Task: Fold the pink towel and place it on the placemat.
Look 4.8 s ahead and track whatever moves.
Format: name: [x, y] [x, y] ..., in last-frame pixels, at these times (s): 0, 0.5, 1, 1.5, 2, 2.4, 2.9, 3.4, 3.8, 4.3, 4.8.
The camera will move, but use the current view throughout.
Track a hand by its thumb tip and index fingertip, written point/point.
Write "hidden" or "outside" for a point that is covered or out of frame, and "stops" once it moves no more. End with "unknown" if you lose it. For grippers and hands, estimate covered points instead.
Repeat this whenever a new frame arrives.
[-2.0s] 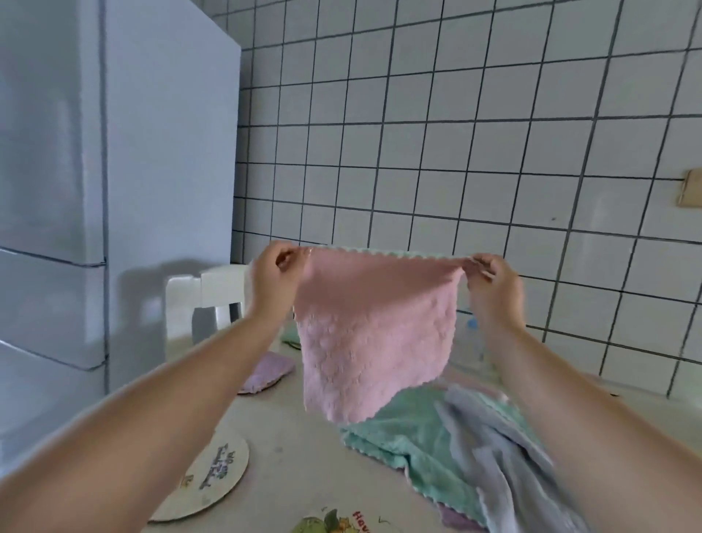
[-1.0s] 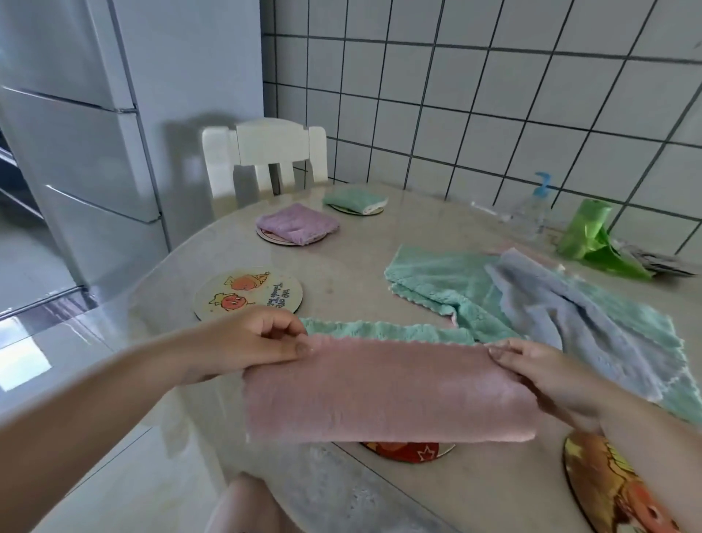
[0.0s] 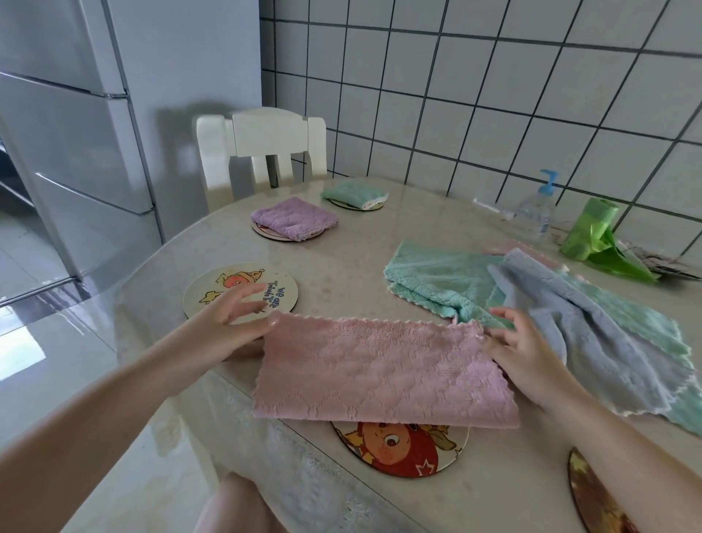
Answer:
pink towel with green backing: [384, 370] [374, 369] [379, 369] [378, 373] [367, 368] [371, 372] [408, 410] [376, 401] [372, 408] [371, 429] [370, 426]
left hand: [284, 317]/[274, 282] [295, 424]/[311, 413] [378, 377]/[389, 334] [324, 394]/[326, 332] [378, 429]/[395, 419] [374, 417]/[383, 425] [309, 347]/[326, 355] [335, 370]/[334, 311] [318, 421]/[328, 341] [270, 437]/[331, 426] [320, 461]/[350, 438]
right hand: [473, 335]/[484, 308] [467, 408]/[454, 407] [392, 367]/[381, 329] [452, 393]/[442, 340] [366, 330]/[362, 323] [365, 326]/[370, 327] [410, 326]/[384, 314] [393, 358]/[385, 312] [425, 398]/[403, 349] [449, 446]/[417, 413] [430, 463]/[404, 441]

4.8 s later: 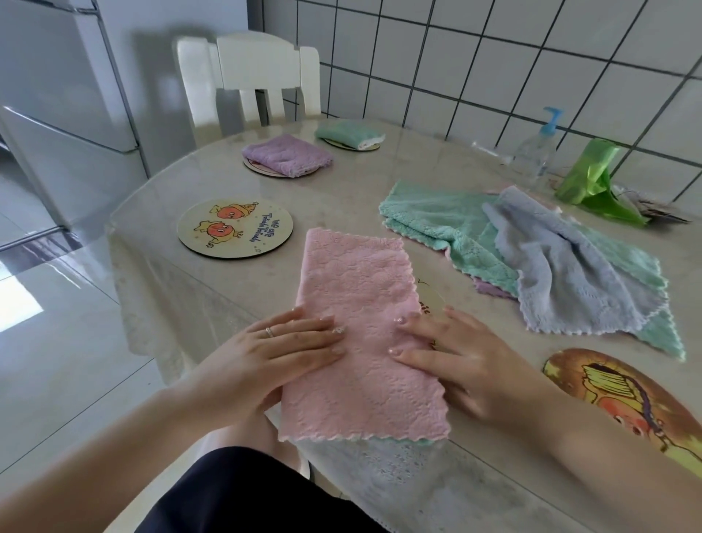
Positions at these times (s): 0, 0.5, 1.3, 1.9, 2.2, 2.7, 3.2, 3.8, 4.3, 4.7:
pink towel with green backing: [364, 335] [362, 246] [355, 244] [348, 243] [353, 248] [344, 247] [232, 171] [181, 180] [168, 172] [193, 167]
left hand: [317, 363]/[345, 347] [332, 256]/[326, 265] [337, 260]/[327, 230] [343, 261]/[340, 231] [343, 261]/[337, 227] [315, 253]/[323, 230] [245, 205]/[253, 185] [197, 210]/[203, 199] [222, 222]/[223, 203] [241, 215]/[246, 196]
right hand: [419, 364]/[395, 349] [413, 262]/[400, 271] [398, 251]/[389, 231] [355, 262]/[365, 235] [370, 259]/[391, 237] [381, 271]/[385, 243] [326, 200]/[311, 182] [274, 193]/[260, 188] [231, 220]/[234, 196] [263, 201]/[270, 189]

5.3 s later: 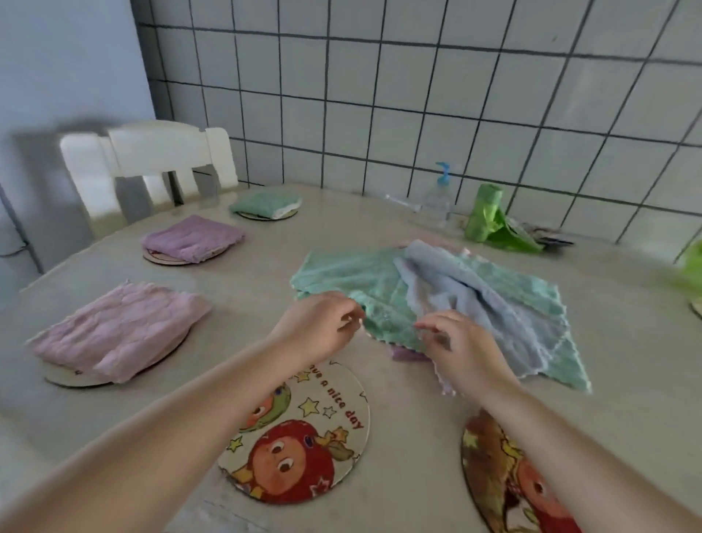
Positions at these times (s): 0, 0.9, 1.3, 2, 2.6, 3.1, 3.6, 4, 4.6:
pink towel with green backing: [356, 280] [408, 238] [404, 210] [384, 159] [345, 349] [346, 456] [355, 411] [357, 411] [347, 405]
left hand: [359, 319]/[364, 314] [385, 195]/[390, 199] [346, 120]/[363, 123] [286, 36]/[289, 54] [196, 321]/[200, 339] [183, 426]/[195, 436] [240, 346]/[244, 339] [250, 340]/[251, 331] [312, 445]/[326, 402]
right hand: [421, 333]/[411, 324] [490, 203]/[468, 202] [518, 125]/[497, 120] [517, 68]/[501, 79] [460, 331]/[441, 340] [467, 438]/[441, 442] [447, 373]/[449, 386] [445, 367]/[450, 375] [358, 453]/[360, 383]

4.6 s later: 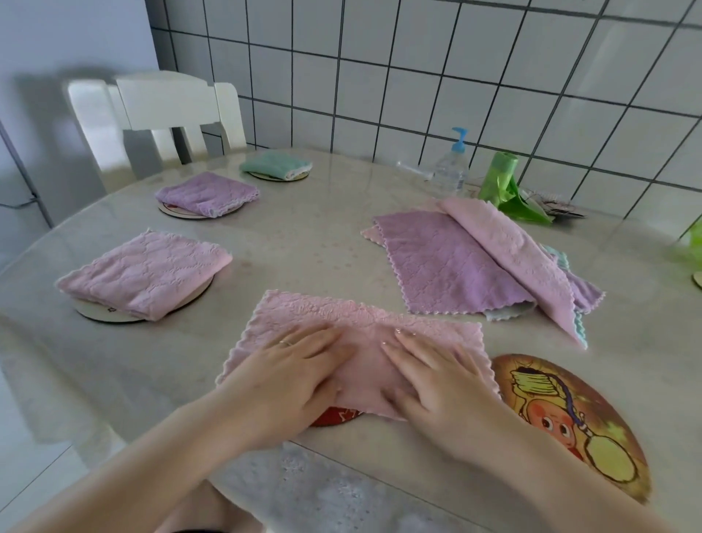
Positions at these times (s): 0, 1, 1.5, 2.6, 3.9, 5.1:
pink towel with green backing: [364, 352] [369, 360] [376, 353] [335, 383] [332, 389] [333, 314]
left hand: [339, 378]/[348, 345] [359, 408]/[368, 412] [349, 388]/[360, 391] [288, 352]/[290, 296] [266, 410]/[299, 388] [307, 299]/[297, 269]
right hand: [384, 384]/[381, 329] [369, 316]/[373, 315] [378, 291]/[384, 294] [373, 346]/[364, 307] [400, 412]/[365, 391] [375, 298]/[361, 286]

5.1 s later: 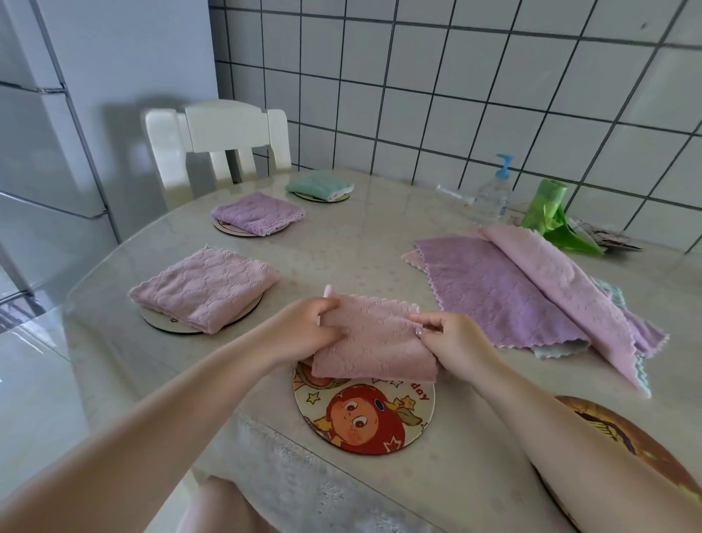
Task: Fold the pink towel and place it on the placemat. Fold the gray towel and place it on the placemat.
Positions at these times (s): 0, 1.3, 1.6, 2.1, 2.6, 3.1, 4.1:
pink towel with green backing: [375, 339] [370, 345] [373, 342] [370, 361] [367, 374] [374, 380] [383, 282]
left hand: [353, 323]/[342, 292] [324, 331]/[330, 302] [335, 323]/[344, 297] [327, 327]/[349, 310] [328, 349]/[352, 318] [354, 362]/[370, 321] [467, 345]/[474, 332]
right hand: [419, 325]/[404, 312] [412, 343]/[402, 321] [411, 338]/[403, 312] [418, 373]/[417, 336] [409, 399]/[414, 347] [383, 393]/[391, 336] [532, 357]/[520, 331]

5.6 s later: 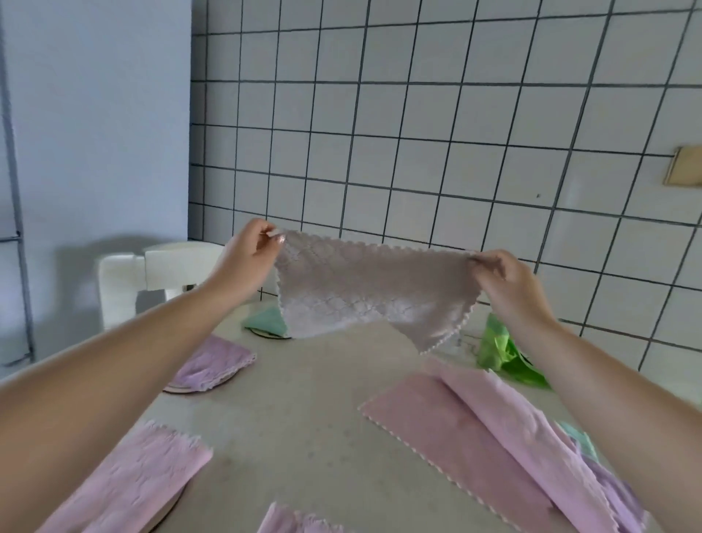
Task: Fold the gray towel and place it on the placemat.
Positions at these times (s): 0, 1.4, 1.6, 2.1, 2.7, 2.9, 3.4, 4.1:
gray towel with purple backing: [375, 288] [362, 439] [363, 439] [359, 431] [359, 440] [360, 439] [350, 436] [350, 409]
left hand: [282, 235]/[281, 236] [286, 391]/[282, 378] [287, 391]/[281, 382] [356, 440]/[355, 420] [311, 438]/[299, 403] [319, 442]/[320, 431] [341, 459]/[343, 467] [314, 420]/[321, 421]
right hand: [472, 258]/[465, 260] [430, 405]/[432, 414] [433, 404]/[436, 416] [364, 439]/[355, 410] [407, 448]/[417, 420] [404, 443]/[413, 414] [360, 407]/[358, 405] [372, 370]/[374, 367]

